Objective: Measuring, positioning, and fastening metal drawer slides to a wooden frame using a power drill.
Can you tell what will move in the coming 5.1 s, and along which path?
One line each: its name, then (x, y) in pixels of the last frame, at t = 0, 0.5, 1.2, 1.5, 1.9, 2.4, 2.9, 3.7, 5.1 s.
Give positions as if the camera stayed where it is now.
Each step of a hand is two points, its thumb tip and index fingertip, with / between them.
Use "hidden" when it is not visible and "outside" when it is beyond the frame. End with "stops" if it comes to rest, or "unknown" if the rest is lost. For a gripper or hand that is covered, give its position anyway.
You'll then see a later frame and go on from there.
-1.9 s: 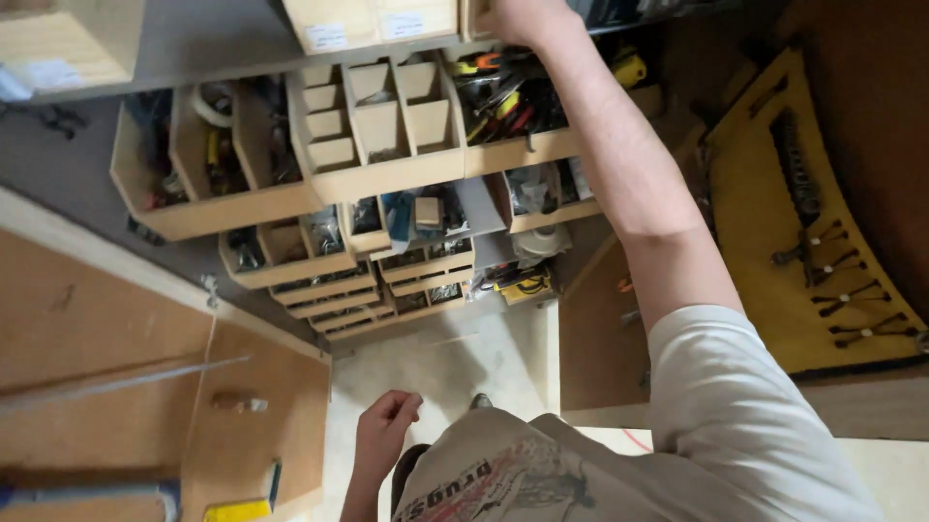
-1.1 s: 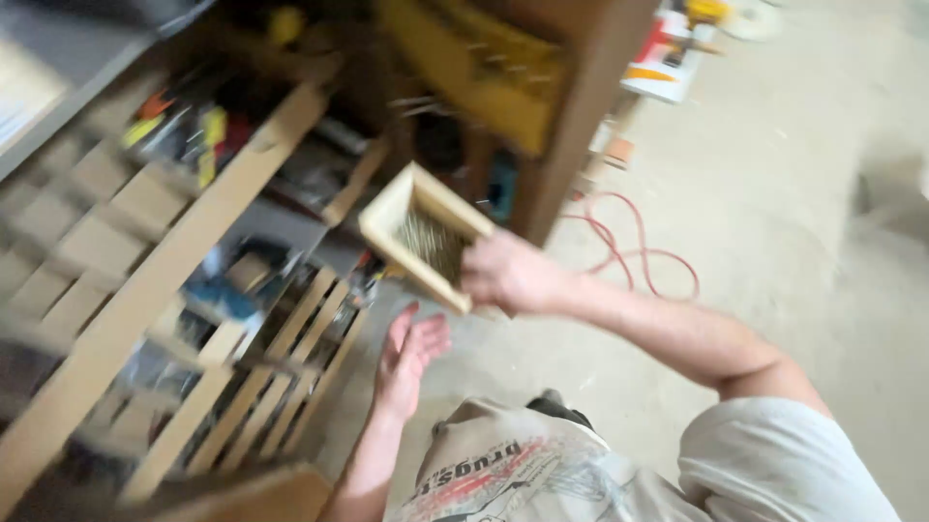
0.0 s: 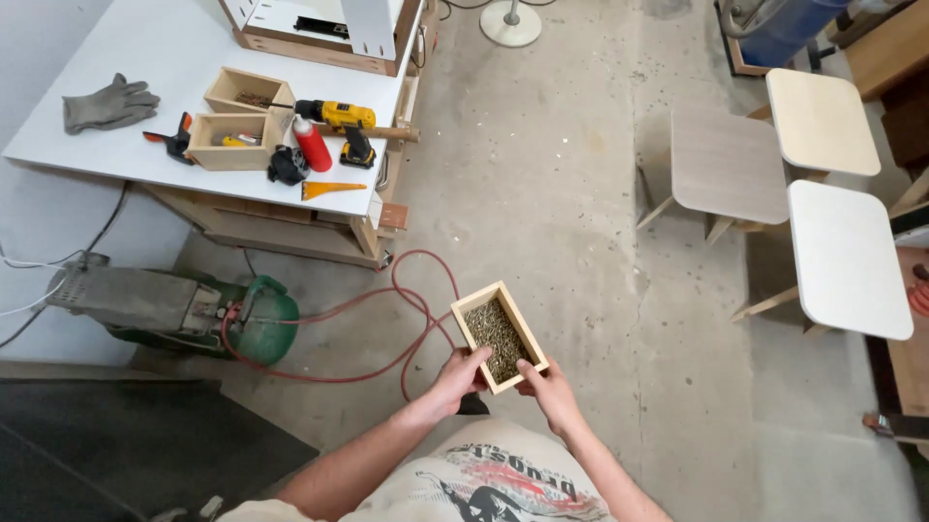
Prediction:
small wooden box of screws: (498, 336) (485, 145) (368, 68) (354, 63) (363, 66) stops
yellow and black cordless drill: (345, 119) (345, 119) (345, 119) (345, 119) (345, 119) (337, 124) (444, 39) outside outside
left hand: (492, 348)/(488, 351) (491, 165)/(463, 166) (380, 85)/(370, 96) (367, 78)/(356, 92) (382, 39)/(362, 54) (350, 121)/(342, 136) (451, 27)/(440, 56) (397, 55)/(396, 58) (443, 1)/outside
right hand: (520, 360)/(523, 353) (513, 152)/(520, 159) (517, 37)/(516, 53) (491, 11)/(490, 30) outside/(474, 12) outside/(483, 17) (501, 4)/(484, 8) outside outside

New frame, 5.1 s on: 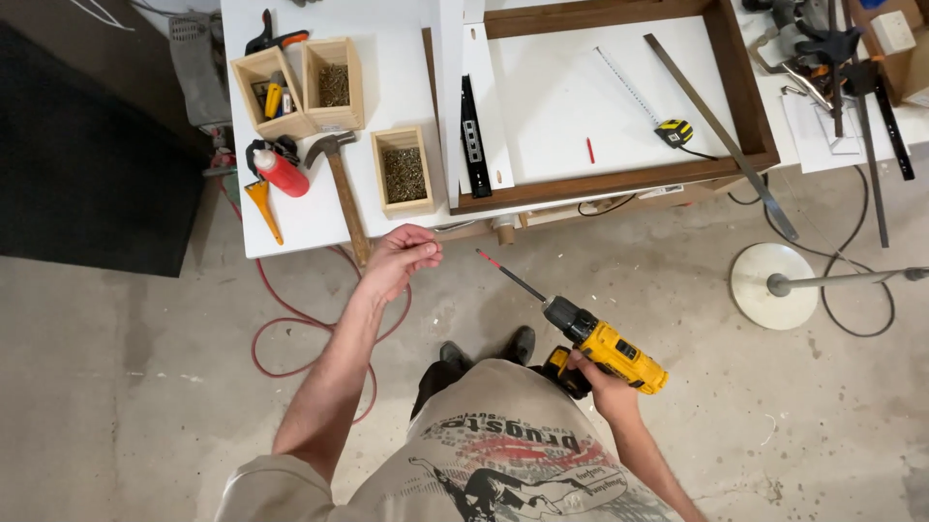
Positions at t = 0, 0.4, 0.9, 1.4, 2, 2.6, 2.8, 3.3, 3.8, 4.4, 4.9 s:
yellow and black cordless drill: (610, 351) (608, 343) (608, 345) (614, 356) (691, 262) (686, 98) (674, 92) stops
small metal screw: (438, 249) (448, 264) (446, 269) (465, 282) (545, 225) (567, 40) (568, 30) (564, 35) (561, 35) hidden hidden
left hand: (435, 248)/(434, 232) (437, 269)/(444, 255) (441, 274)/(447, 260) (457, 281)/(463, 274) (535, 224)/(541, 213) (584, 204)/(561, 195) (560, 258)/(543, 253) (547, 287)/(536, 285) (533, 288)/(525, 283) (476, 219)/(474, 214) (502, 190)/(473, 178)
right hand: (572, 352)/(572, 362) (563, 349)/(570, 357) (564, 353)/(571, 365) (588, 360)/(598, 354) (646, 270)/(658, 276) (654, 109)/(665, 90) (645, 98)/(655, 87) (645, 98)/(655, 95) (653, 121)/(667, 111) (510, 159)/(511, 159) (481, 128)/(492, 117)

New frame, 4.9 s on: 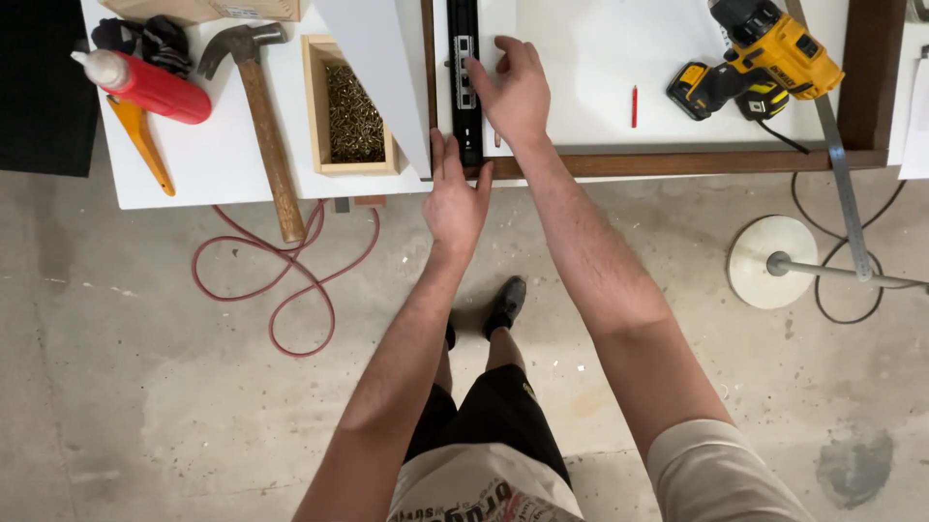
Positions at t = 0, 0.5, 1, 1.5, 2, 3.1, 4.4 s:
left hand: (491, 166)/(452, 141) (493, 166)/(461, 153) (490, 168)/(458, 153) (477, 176)/(454, 155) (462, 176)/(454, 155) (492, 172)/(458, 157) (487, 170)/(457, 155)
right hand: (472, 64)/(493, 46) (452, 55)/(481, 23) (451, 60)/(485, 37) stops

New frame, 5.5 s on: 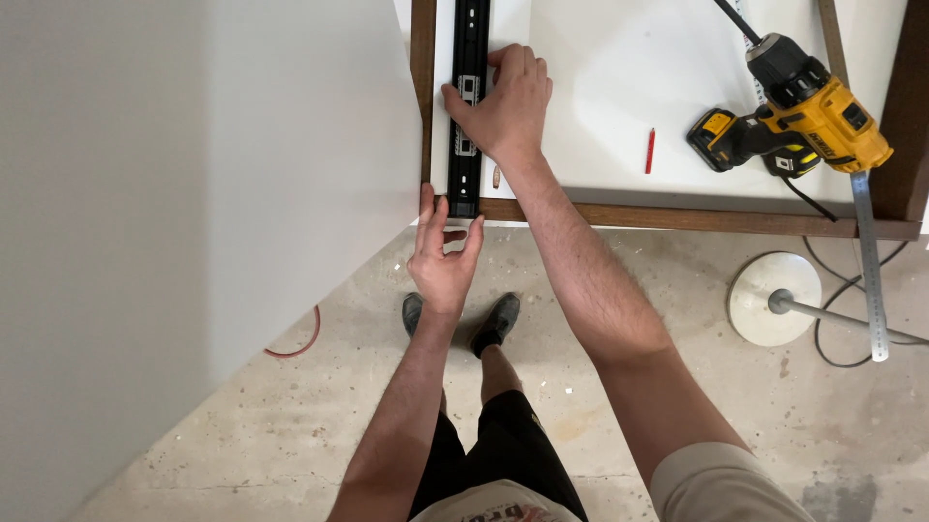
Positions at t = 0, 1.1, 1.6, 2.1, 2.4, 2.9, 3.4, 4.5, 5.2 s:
right hand: (449, 89)/(490, 66) (494, 69)/(488, 70) (492, 70)/(490, 74) (494, 71)/(485, 59) (503, 70)/(491, 58) (507, 110)/(514, 80) (547, 184)/(553, 167) stops

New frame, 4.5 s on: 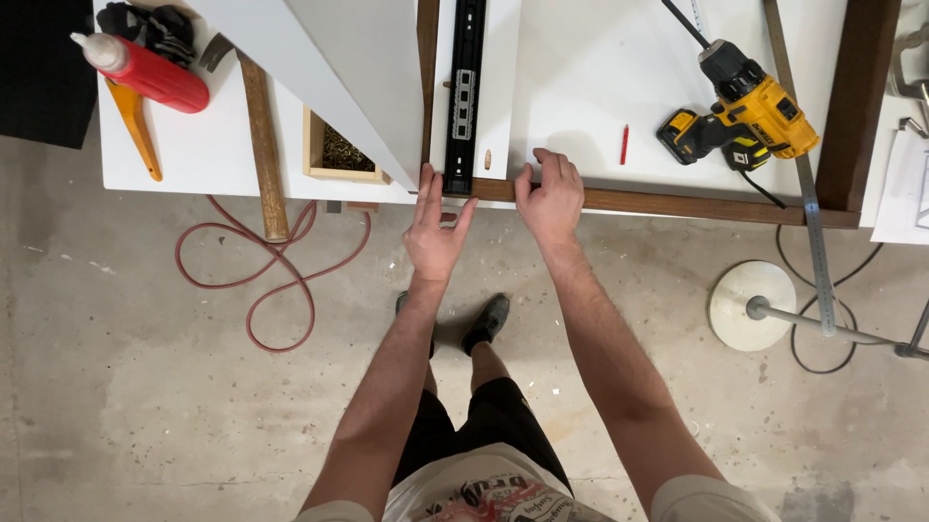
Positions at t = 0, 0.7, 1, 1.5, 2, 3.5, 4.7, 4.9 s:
left hand: (472, 197)/(438, 172) (458, 195)/(443, 175) (459, 196)/(444, 175) (458, 195)/(443, 176) (458, 195)/(444, 176) (464, 207)/(439, 176) (495, 322)/(493, 314) (497, 319)/(496, 312)
right hand: (531, 167)/(535, 154) (530, 165)/(535, 153) (528, 165)/(532, 154) (471, 152)/(483, 162) (467, 155)/(478, 162) (501, 179)/(499, 168) (699, 118)/(707, 115) (718, 108)/(715, 120)

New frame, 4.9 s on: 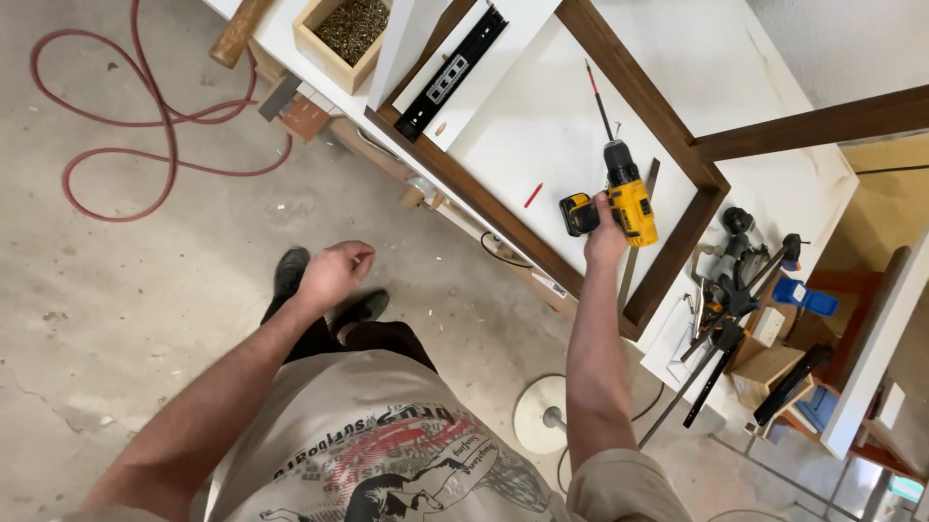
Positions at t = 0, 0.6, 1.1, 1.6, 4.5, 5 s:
yellow and black cordless drill: (627, 203) (589, 216) (579, 159) (537, 72) (504, 132) hidden
black metal drawer slide: (450, 74) (458, 70) (460, 67) (462, 76) (425, 126) (424, 127)
small metal screw: (585, 59) (430, 123) (431, 114) hidden hidden hidden
left hand: (369, 256)/(371, 251) (435, 147)/(439, 123) (440, 136)/(436, 121) (443, 142)/(414, 112) (440, 96)/(443, 85) (440, 99)/(445, 77)
right hand: (603, 182)/(598, 193) (552, 227)/(568, 227) (550, 193)/(558, 204) (518, 118)/(537, 114) (566, 188)/(579, 193) unknown

